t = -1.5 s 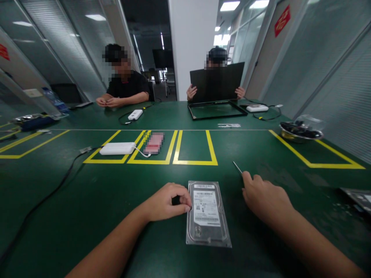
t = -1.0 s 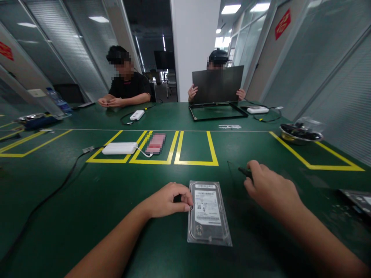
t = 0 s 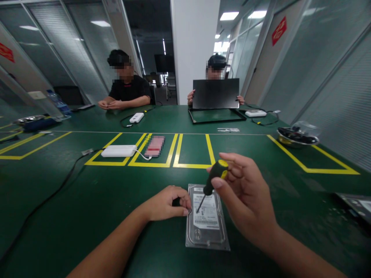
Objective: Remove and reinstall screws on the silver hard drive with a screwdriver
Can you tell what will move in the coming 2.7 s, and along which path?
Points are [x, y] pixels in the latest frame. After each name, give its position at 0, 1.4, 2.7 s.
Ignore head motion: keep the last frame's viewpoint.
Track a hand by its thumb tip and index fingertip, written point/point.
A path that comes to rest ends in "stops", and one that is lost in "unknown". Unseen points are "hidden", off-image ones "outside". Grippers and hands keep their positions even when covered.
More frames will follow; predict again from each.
black and yellow screwdriver: [211, 185] [199, 191] [194, 197]
right hand: [216, 180]/[218, 158] [203, 191]/[206, 175] [201, 197]/[193, 184]

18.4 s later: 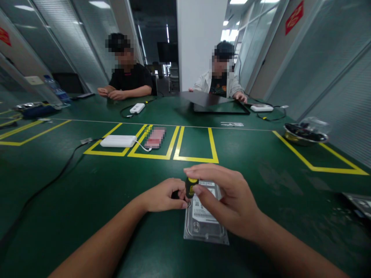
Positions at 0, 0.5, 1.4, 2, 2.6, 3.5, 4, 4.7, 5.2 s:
black and yellow screwdriver: [191, 189] [192, 193] [195, 191] [193, 194] [192, 199] [194, 193] [194, 193] [195, 186] [220, 168]
left hand: [188, 206]/[187, 200] [189, 205]/[185, 201] [190, 206]/[189, 202] [187, 207]/[186, 201] [188, 208]/[187, 201] [183, 209]/[179, 202] [183, 209]/[179, 203] [184, 208]/[182, 202] [184, 209]/[183, 202]
right hand: [196, 189]/[188, 177] [188, 201]/[189, 187] [190, 195]/[200, 184] [190, 196]/[188, 179] [188, 199]/[192, 185] [188, 193]/[195, 184] [185, 195]/[193, 182] [187, 189]/[192, 176] [217, 160]/[222, 153]

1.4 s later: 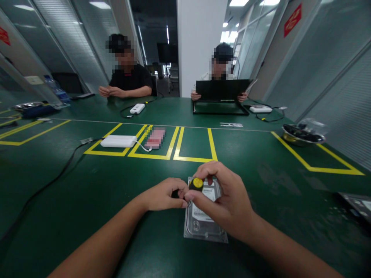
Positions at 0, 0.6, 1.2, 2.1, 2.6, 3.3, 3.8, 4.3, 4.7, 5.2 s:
black and yellow screwdriver: [195, 188] [193, 192] [192, 196] [194, 191] [194, 191] [195, 184] [219, 167] [229, 152] [229, 155] [238, 175]
left hand: [190, 205]/[189, 201] [187, 206]/[186, 201] [188, 207]/[186, 200] [183, 208]/[179, 201] [183, 208]/[179, 202] [184, 207]/[182, 202] [184, 208]/[183, 201] [185, 207]/[184, 201] [185, 207]/[184, 201] [181, 205]/[186, 200]
right hand: [190, 193]/[200, 183] [190, 194]/[188, 178] [188, 197]/[192, 184] [188, 192]/[194, 183] [185, 194]/[193, 181] [187, 188]/[192, 175] [216, 160]/[221, 153] [227, 147]/[232, 144] [226, 152]/[231, 152] [242, 178]/[239, 174]

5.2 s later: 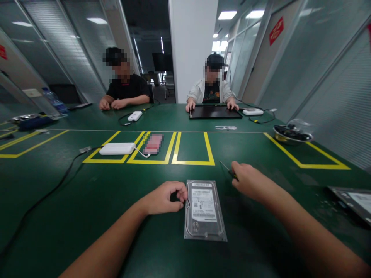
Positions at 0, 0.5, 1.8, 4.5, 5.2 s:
black and yellow screwdriver: [233, 175] [240, 183] stops
left hand: [181, 207]/[185, 202] [182, 192]/[184, 190] [182, 182]/[183, 183] stops
right hand: [237, 178]/[234, 175] [241, 191]/[243, 185] unknown

